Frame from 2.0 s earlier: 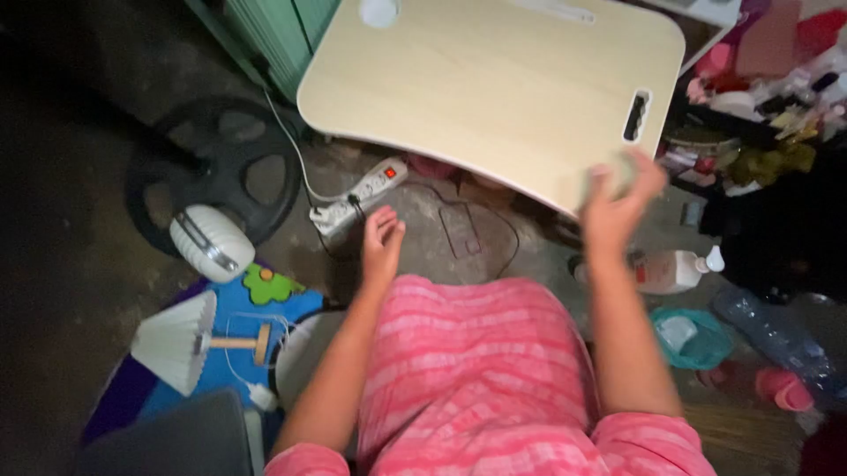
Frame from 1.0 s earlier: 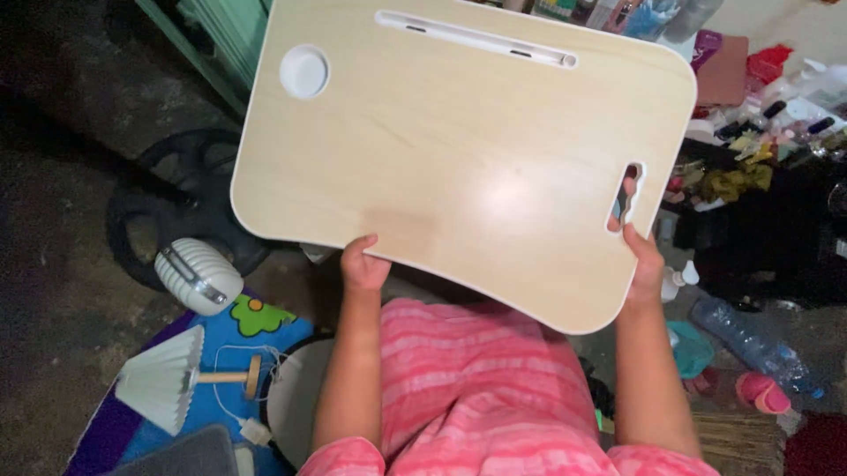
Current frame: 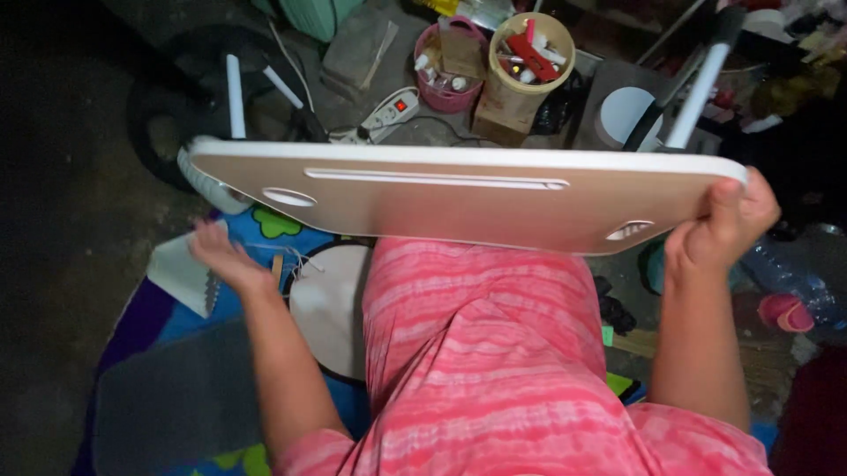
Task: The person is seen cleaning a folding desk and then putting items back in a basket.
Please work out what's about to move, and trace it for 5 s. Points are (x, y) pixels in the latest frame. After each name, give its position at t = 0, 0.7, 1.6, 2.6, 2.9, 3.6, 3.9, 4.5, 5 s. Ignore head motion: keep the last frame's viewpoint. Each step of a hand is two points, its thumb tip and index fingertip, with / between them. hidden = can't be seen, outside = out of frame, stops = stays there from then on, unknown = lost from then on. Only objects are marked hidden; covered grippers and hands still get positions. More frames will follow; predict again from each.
beige folding lap desk: (457, 194) (465, 282) (468, 249) (451, 256) (454, 259) (454, 246) (449, 243) (447, 252) (454, 241)
left hand: (189, 238)/(203, 220) (280, 267)/(265, 227) (404, 296)/(425, 260) (411, 322)/(431, 284) (421, 318)/(433, 274) (414, 310)/(436, 280) (418, 311)/(440, 274) (425, 276)/(413, 269) (227, 246)/(252, 247)
right hand: (726, 189)/(703, 188) (718, 357)/(705, 307) (695, 329)/(652, 271) (499, 292)/(493, 268) (486, 310)/(490, 288) (484, 277)/(494, 267) (481, 264)/(494, 252) (626, 194)/(624, 197) (704, 203)/(686, 209)

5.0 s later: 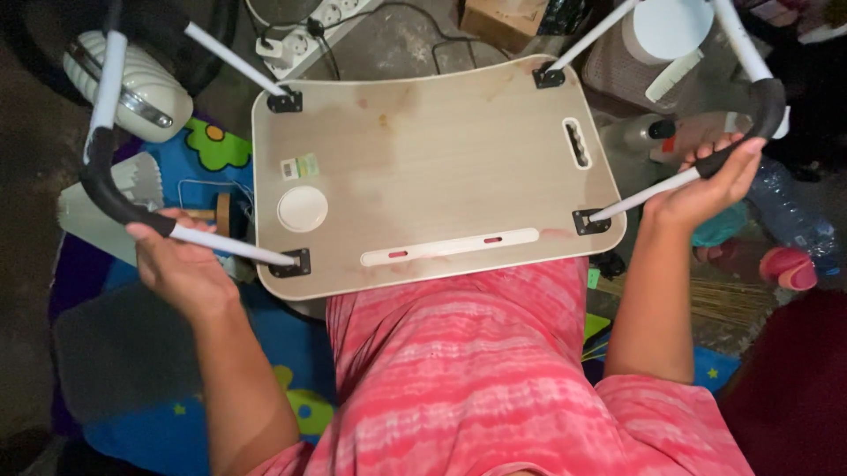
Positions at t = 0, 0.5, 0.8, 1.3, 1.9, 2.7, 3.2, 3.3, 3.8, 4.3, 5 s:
beige folding lap desk: (434, 175) (432, 156) (443, 163) (454, 164) (436, 173) (391, 151) stops
ribbed cream tissue box cover with silver strip: (128, 87) (128, 87) (128, 87) (128, 87) (128, 87) (128, 87) (90, 96) (88, 97) (89, 93) (64, 116) (114, 139)
left hand: (127, 233)/(165, 220) (462, 263)/(463, 210) (480, 260)/(486, 209) (518, 256)/(527, 219) (538, 244)/(548, 220) (193, 244)/(175, 235) (113, 118)/(154, 108) (101, 117)/(138, 103) (97, 109)/(123, 96) (126, 170)/(132, 167) (190, 280)/outside
right hand: (762, 144)/(733, 143) (748, 142)/(723, 145) (745, 191)/(747, 175) (676, 248)/(682, 242) outside (303, 187)/(280, 120) (256, 248)/(220, 220) (260, 237)/(230, 208) (270, 211)/(245, 178) (256, 214)/(226, 191) (276, 159)/(282, 108)

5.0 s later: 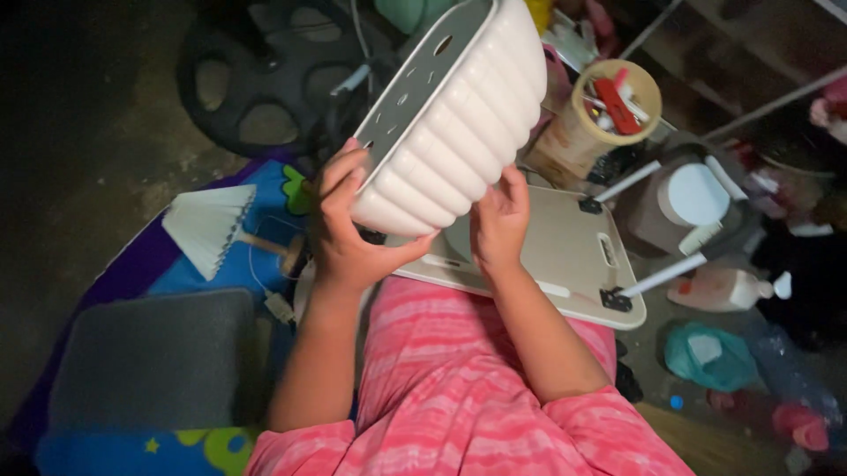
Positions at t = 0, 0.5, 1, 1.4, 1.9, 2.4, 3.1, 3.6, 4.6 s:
ribbed cream tissue box cover with silver strip: (457, 126) (566, 136) (535, 121) (526, 189) (520, 205) (521, 206) (661, 180) (683, 194) (609, 356)
scalloped cream tissue box base: (413, 93) (528, 104) hidden hidden hidden hidden (539, 215) (529, 222) (563, 224)
stack of white tissues: hidden hidden hidden hidden hidden hidden (559, 205) (547, 218) (580, 227)
left hand: (436, 223)/(367, 179) (545, 242)/(492, 204) (537, 243)/(459, 204) (456, 227)/(475, 187) (451, 215)/(482, 186) (457, 198)/(498, 175) (487, 184)/(527, 176) (498, 214)/(523, 210) (534, 221)/(555, 216)
right hand: (479, 186)/(493, 159) (559, 184)/(569, 162) (640, 234)/(683, 166) (549, 269)/(623, 152) (524, 270)/(594, 165) (536, 265)/(593, 164) (709, 228)/(676, 176) (730, 250)/(695, 190) (619, 357)/(629, 306)

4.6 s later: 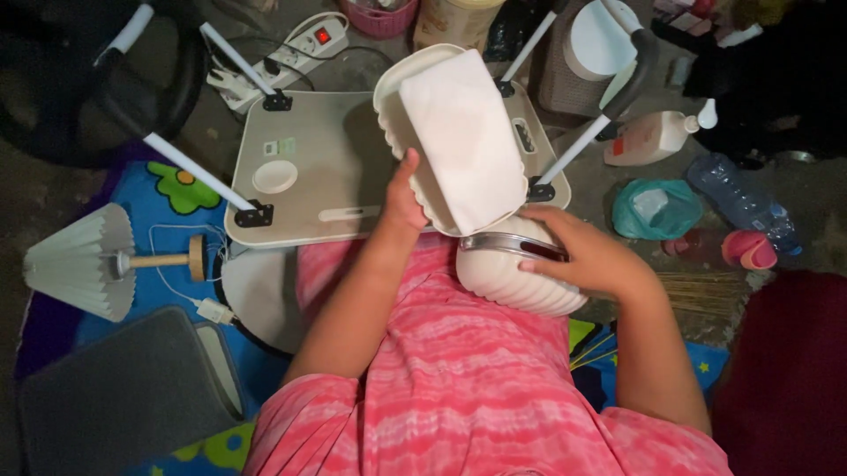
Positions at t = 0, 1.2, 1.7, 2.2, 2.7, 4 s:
ribbed cream tissue box cover with silver strip: (519, 267) (484, 271) stops
scalloped cream tissue box base: (443, 143) (414, 151) (416, 149) (419, 148) (421, 147) (414, 163)
stack of white tissues: (462, 140) (442, 144) (439, 146) (435, 142) (439, 143) (425, 167)
left hand: (408, 153)/(437, 135) (435, 180)/(415, 137) (443, 186)/(419, 139) (440, 182)/(416, 149) (444, 186)/(421, 151) (411, 186)/(411, 157)
right hand: (523, 268)/(523, 211) (474, 178)/(476, 168) (462, 183)/(459, 174) (445, 191)/(456, 172) (450, 197)/(459, 179) (593, 118)/(624, 98)

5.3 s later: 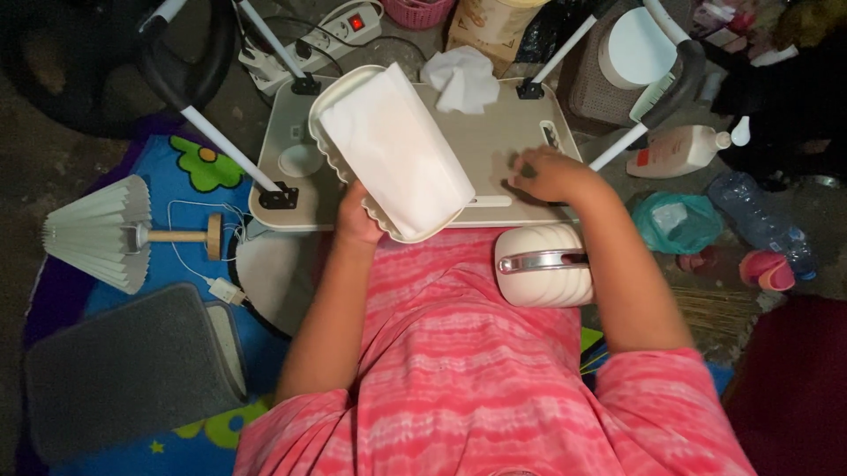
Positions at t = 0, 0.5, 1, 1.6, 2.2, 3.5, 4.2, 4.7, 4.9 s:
ribbed cream tissue box cover with silver strip: (543, 264) (543, 264) (543, 264) (543, 264) (581, 267) (559, 177) (516, 183) (477, 181) (472, 181)
scalloped cream tissue box base: (386, 156) (427, 157) (433, 165) (350, 160) (456, 159) (457, 177) (444, 170) (436, 172) (434, 170)
stack of white tissues: (396, 152) (444, 152) (440, 167) (366, 155) (472, 155) (468, 174) hidden hidden hidden
white tissue sheet: hidden hidden (477, 144) (528, 128) (529, 77) stops
left hand: (364, 178)/(379, 159) (419, 179)/(413, 148) (427, 183)/(422, 153) (346, 184)/(350, 155) (443, 174)/(449, 152) (427, 193)/(453, 166) (470, 194)/(445, 149) (431, 172)/(471, 156) (430, 169)/(478, 158)
right hand: (512, 186)/(519, 171) (497, 152)/(495, 135) (510, 136)/(511, 134) (538, 173)/(556, 162) (586, 320)/(549, 235) (613, 172)/(570, 166) (520, 214)/(580, 125) (484, 216)/(554, 119) (481, 216)/(553, 120)

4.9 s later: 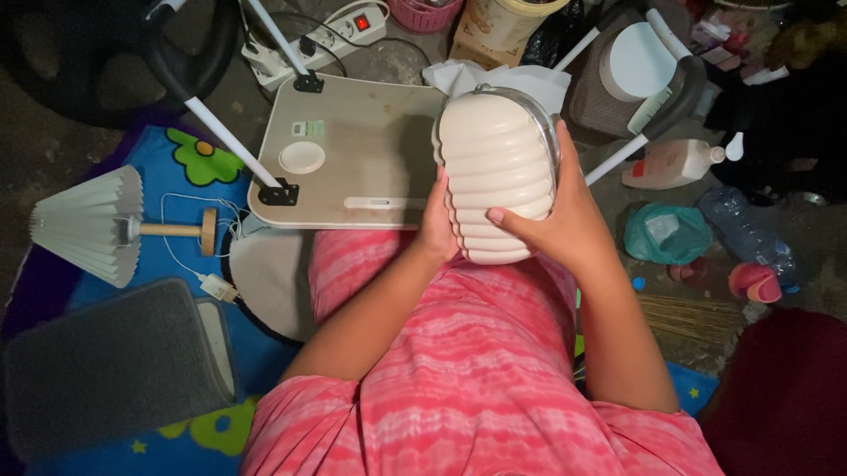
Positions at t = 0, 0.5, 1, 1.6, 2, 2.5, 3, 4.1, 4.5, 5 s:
ribbed cream tissue box cover with silver strip: (498, 175) (497, 171) (478, 170) (507, 151) (573, 179) (640, 135) (718, 197) outside outside outside
left hand: (439, 167)/(485, 159) (437, 166)/(482, 157) (457, 200)/(463, 168) (432, 167)/(438, 153) (498, 136)/(564, 122) (606, 207)/(575, 108) (694, 255)/(718, 130) outside (846, 219)/outside (793, 224)/(826, 198)
right hand: (491, 215)/(564, 123) (489, 216)/(564, 118) (469, 235)/(557, 133) (524, 251)/(568, 160) (587, 252)/(683, 242) (636, 231)/(697, 157) (697, 283)/(729, 225) outside outside outside

